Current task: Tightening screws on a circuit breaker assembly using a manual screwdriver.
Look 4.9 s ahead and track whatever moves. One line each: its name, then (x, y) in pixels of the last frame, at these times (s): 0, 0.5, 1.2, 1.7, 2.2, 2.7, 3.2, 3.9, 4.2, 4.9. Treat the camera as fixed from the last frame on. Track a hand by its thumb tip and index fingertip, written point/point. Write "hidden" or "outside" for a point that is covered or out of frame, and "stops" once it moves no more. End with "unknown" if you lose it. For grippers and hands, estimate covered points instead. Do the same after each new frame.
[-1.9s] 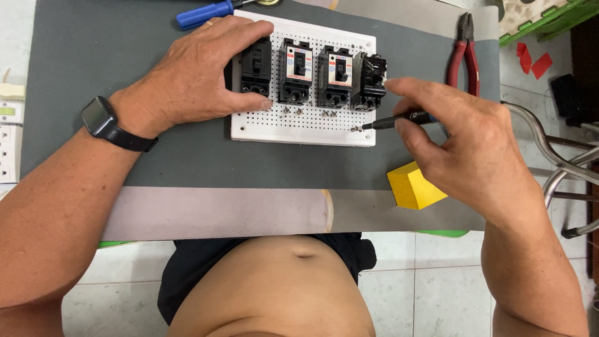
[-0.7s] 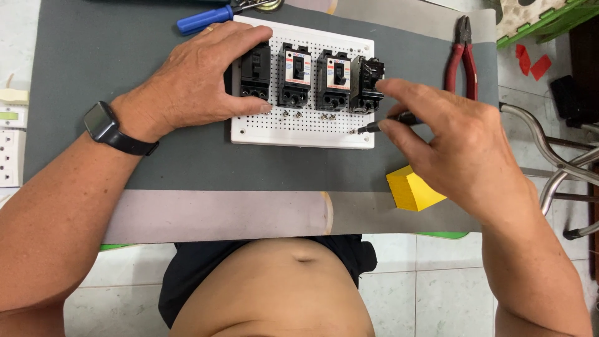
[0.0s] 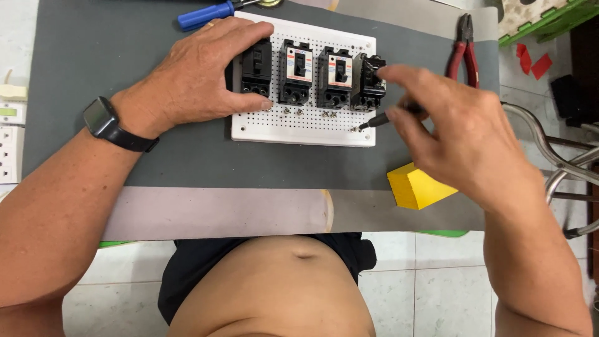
black screwdriver with blue cap: (398, 113) (398, 111) (397, 113) (393, 112) (394, 108) (435, 91) (424, 89) (420, 96) (411, 89) (411, 92)
small silver terminal screw: (360, 128) (360, 128) (360, 128) (360, 128) (356, 126) (381, 98) (375, 106) (374, 107) stops
right hand: (400, 111)/(388, 70) (397, 104)/(426, 101) (391, 107)/(397, 78) (380, 110)/(388, 82) (390, 83)/(403, 84) (449, 63)/(463, 50) (439, 55)/(446, 48) (433, 62)/(439, 52) (427, 78)/(415, 37) (430, 77)/(416, 41)

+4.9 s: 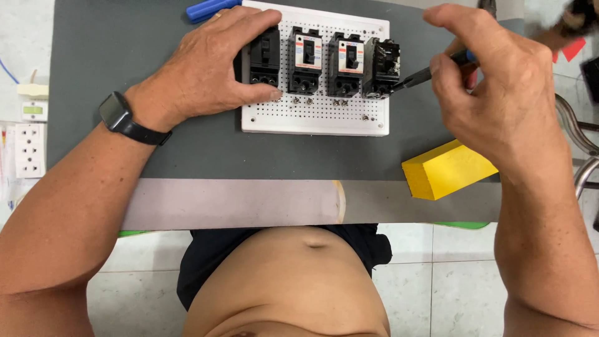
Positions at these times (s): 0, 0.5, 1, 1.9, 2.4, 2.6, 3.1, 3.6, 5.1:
black screwdriver with blue cap: (431, 73) (436, 65) (444, 57) (444, 63) (426, 72) (429, 70) (432, 69) (429, 72) (434, 65)
small silver terminal screw: (386, 93) (390, 83) (399, 75) hidden hidden hidden hidden hidden hidden
left hand: (271, 95)/(276, 16) (264, 94)/(269, 13) (257, 93)/(263, 10) (258, 94)/(259, 9) (260, 99)/(262, 14) (260, 97)/(263, 13) (260, 94)/(265, 12) (260, 95)/(265, 12) (266, 102)/(273, 7)
right hand: (451, 55)/(435, 17) (444, 48)/(450, 15) (455, 37)/(466, 3) (437, 49)/(436, 21) (438, 50)/(423, 16) (433, 54)/(426, 14) (443, 53)/(433, 16) (424, 58)/(422, 27) (448, 43)/(448, 1)

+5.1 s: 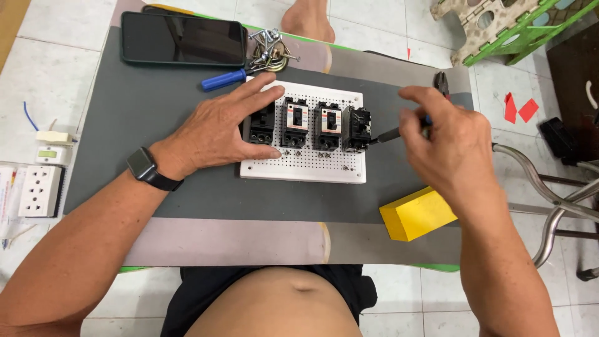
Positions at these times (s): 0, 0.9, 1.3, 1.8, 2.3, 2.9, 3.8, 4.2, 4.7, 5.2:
right hand: (408, 116)/(403, 90) (397, 116)/(397, 92) (403, 112)/(403, 88) (409, 128)/(402, 97) (394, 123)/(387, 93) (404, 122)/(392, 98) (396, 119)/(387, 101) (392, 118)/(382, 102) (400, 116)/(383, 88) (401, 125)/(395, 94)

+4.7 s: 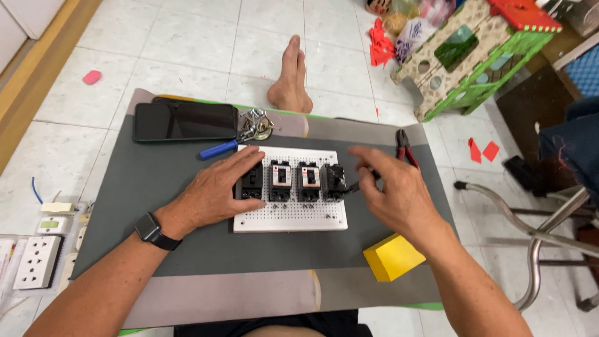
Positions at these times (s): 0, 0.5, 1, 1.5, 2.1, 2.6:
right hand: (366, 170)/(350, 150) (370, 176)/(362, 153) (359, 171)/(343, 153) (363, 173)/(349, 151) (363, 171)/(349, 151) (361, 169)/(355, 154)

